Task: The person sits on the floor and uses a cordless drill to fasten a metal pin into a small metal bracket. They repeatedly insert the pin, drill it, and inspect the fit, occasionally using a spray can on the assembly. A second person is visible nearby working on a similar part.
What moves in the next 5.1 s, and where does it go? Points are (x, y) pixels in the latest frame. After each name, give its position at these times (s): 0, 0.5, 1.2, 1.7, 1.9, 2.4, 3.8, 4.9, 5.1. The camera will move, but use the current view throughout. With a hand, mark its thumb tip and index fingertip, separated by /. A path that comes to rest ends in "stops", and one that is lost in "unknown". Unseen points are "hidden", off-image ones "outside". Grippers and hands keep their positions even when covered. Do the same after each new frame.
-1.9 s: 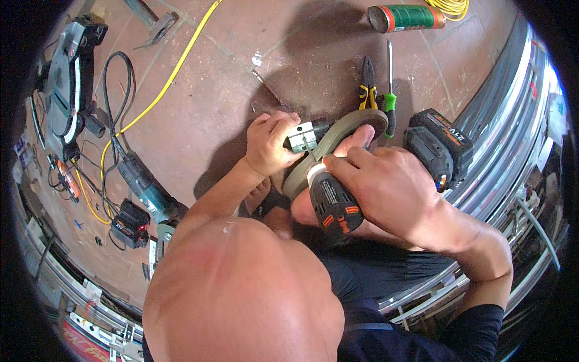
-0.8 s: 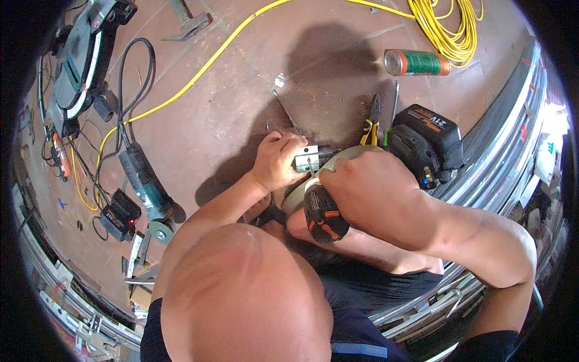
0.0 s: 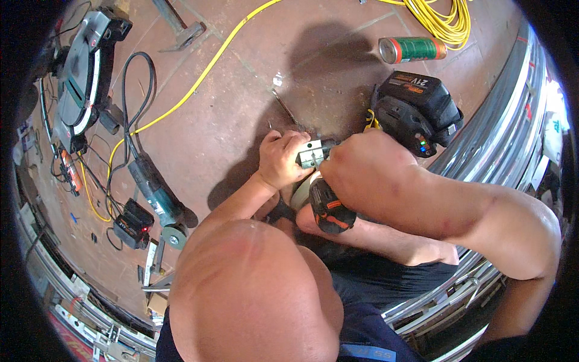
black and orange cordless drill: (332, 205) (332, 205) (334, 202) (335, 204) (333, 204) (332, 205) (346, 200) (336, 206) (336, 207)
left hand: (312, 163)/(307, 139) (313, 164)/(307, 139) (314, 162)/(307, 139) (313, 162)/(305, 138) (311, 163)/(306, 138) (301, 161)/(305, 140) (323, 168)/(304, 139) (313, 176)/(305, 140) (313, 177)/(306, 142)
right hand: (340, 189)/(350, 180) (344, 188)/(353, 181) (345, 183)/(353, 178) (346, 183)/(354, 177) (346, 184)/(352, 179) (341, 179)/(347, 176) (360, 191)/(346, 171) (357, 191)/(357, 183) (347, 195)/(357, 186)

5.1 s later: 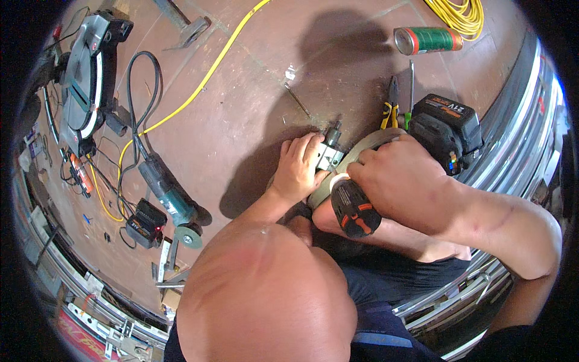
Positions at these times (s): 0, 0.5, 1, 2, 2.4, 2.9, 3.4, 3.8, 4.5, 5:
right hand: (366, 194)/(376, 184) (366, 199)/(378, 188) (362, 189)/(371, 182) (359, 186)/(368, 179) (359, 185)/(367, 180) (362, 185)/(367, 181) (361, 185)/(367, 180) (363, 186)/(369, 181) (367, 181)/(369, 175) (369, 180)/(371, 174)

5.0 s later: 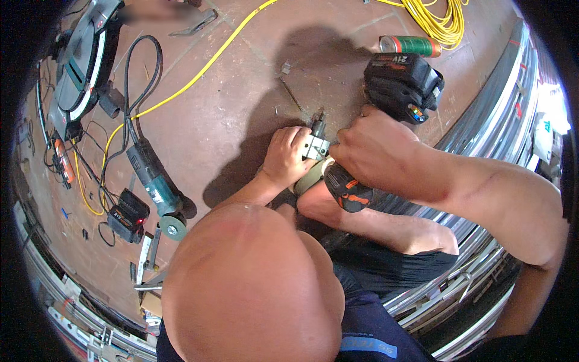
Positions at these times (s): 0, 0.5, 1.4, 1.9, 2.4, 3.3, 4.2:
black and orange cordless drill: (348, 186) (349, 186) (402, 129) (422, 117) stops
metal bracket block with dark pin: (316, 147) (313, 145) (304, 145) (308, 142) (345, 159) (344, 161) (326, 159)
left hand: (312, 157)/(309, 130) (308, 154)/(306, 127) (304, 150)/(292, 123) (314, 164)/(307, 127) (346, 178)/(348, 132) (344, 181)/(347, 138) (324, 185)/(320, 143)
right hand: (356, 165)/(358, 159) (362, 167)/(357, 160) (402, 144)/(417, 119) (383, 142)/(380, 123) (382, 142)/(370, 141) (373, 139)/(362, 150) (374, 154)/(370, 151)

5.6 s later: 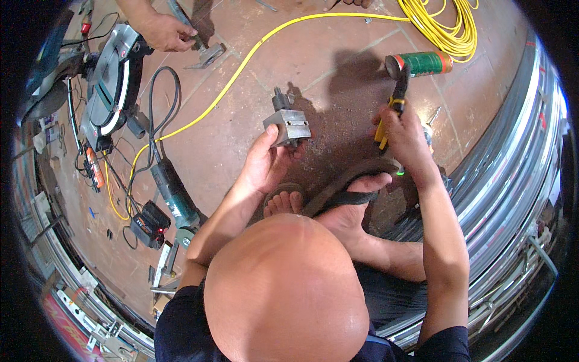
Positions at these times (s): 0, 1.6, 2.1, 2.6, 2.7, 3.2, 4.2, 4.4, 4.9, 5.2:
metal bracket block with dark pin: (288, 126) (304, 144) (303, 146) (310, 148) (309, 150) (314, 150) (306, 152) (304, 153) (327, 157) (328, 153)
yellow and black pliers: (395, 104) (421, 130) (378, 138) (350, 156) (367, 148) (342, 165) (378, 116) (369, 120) (361, 115) (361, 115)
left hand: (263, 125)/(291, 118) (310, 158)/(295, 132) (309, 159)/(297, 130) (310, 161)/(304, 132) (310, 163)/(302, 134) (314, 162)/(305, 134) (307, 163)/(303, 138) (304, 163)/(301, 136) (328, 168)/(327, 131) (330, 170)/(326, 130)
right hand: (379, 108)/(384, 109) (378, 167)/(395, 134) (359, 174)/(373, 147) (341, 185)/(357, 163) (351, 177)/(367, 153) (343, 191)/(360, 176) (389, 140)/(394, 116) (376, 135)/(383, 110) (366, 148)/(357, 139) (368, 145)/(364, 136)

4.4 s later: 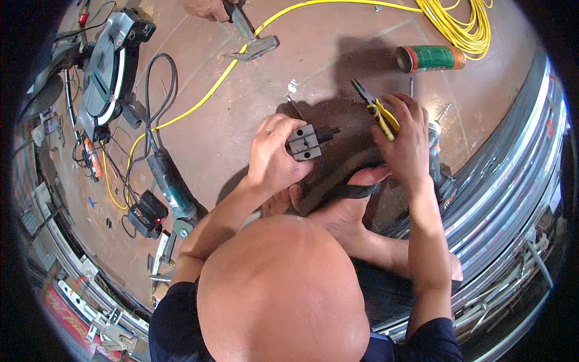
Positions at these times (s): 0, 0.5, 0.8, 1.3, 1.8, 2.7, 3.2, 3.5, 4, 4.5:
metal bracket block with dark pin: (306, 142) (329, 148) (331, 143) (350, 127) hidden hidden hidden hidden hidden hidden
left hand: (305, 152)/(302, 124) (330, 160)/(330, 122) (332, 162)/(329, 119) (354, 150)/(361, 99) unknown
right hand: (382, 126)/(391, 100) (371, 140)/(362, 130) (374, 137)/(369, 127) (400, 129)/(396, 117) unknown

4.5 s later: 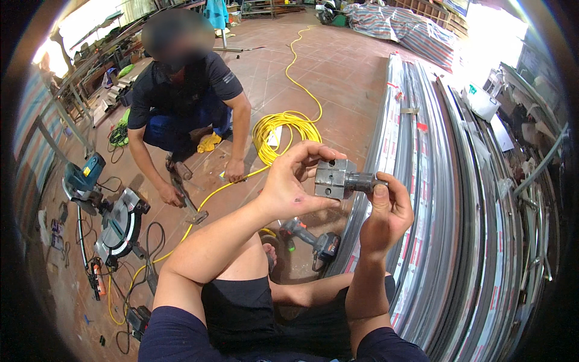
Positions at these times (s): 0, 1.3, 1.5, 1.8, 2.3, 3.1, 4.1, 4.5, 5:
black and orange cordless drill: (295, 227) (298, 229) (281, 214) (232, 237) (228, 242) (217, 257) (231, 266) (231, 270) (228, 272)
metal bracket block with dark pin: (337, 179) (233, 260) (230, 260) (230, 260) (230, 260) (230, 260) (233, 269) stops
left hand: (333, 206)/(327, 158) (237, 265)/(223, 254) (232, 281)/(218, 269) (230, 324)/(215, 312) outside/(205, 361) outside/(172, 359) (240, 275)/(222, 266) (240, 276)/(227, 271) (240, 276)/(228, 270)
right hand: (380, 185)/(378, 174) (308, 237)/(305, 213) (287, 225)/(279, 206) (239, 246)/(230, 235) (239, 242)/(228, 240) (234, 262)/(228, 253) (242, 264)/(231, 261) (239, 269)/(229, 261) (231, 263)/(226, 263)

